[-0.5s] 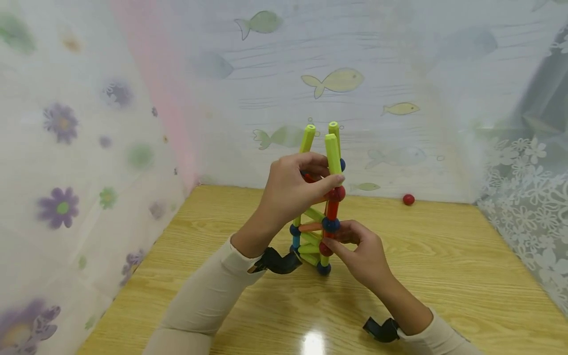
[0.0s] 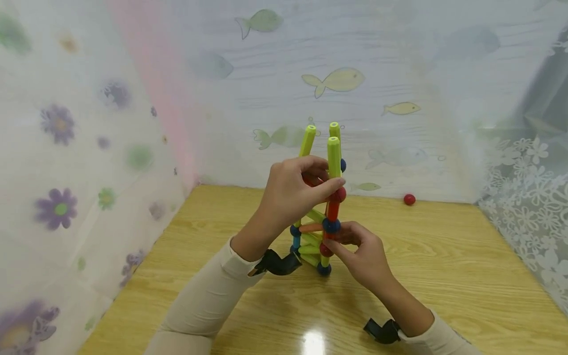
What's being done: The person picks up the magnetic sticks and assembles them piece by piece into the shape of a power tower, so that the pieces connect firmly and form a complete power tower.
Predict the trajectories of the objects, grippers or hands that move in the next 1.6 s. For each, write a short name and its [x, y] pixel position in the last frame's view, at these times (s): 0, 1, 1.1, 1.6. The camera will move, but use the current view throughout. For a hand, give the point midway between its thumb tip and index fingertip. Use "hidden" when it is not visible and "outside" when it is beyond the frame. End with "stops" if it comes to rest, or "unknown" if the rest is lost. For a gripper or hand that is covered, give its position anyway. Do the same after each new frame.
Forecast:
left hand: [336, 178] [330, 141] [332, 137] [339, 141]

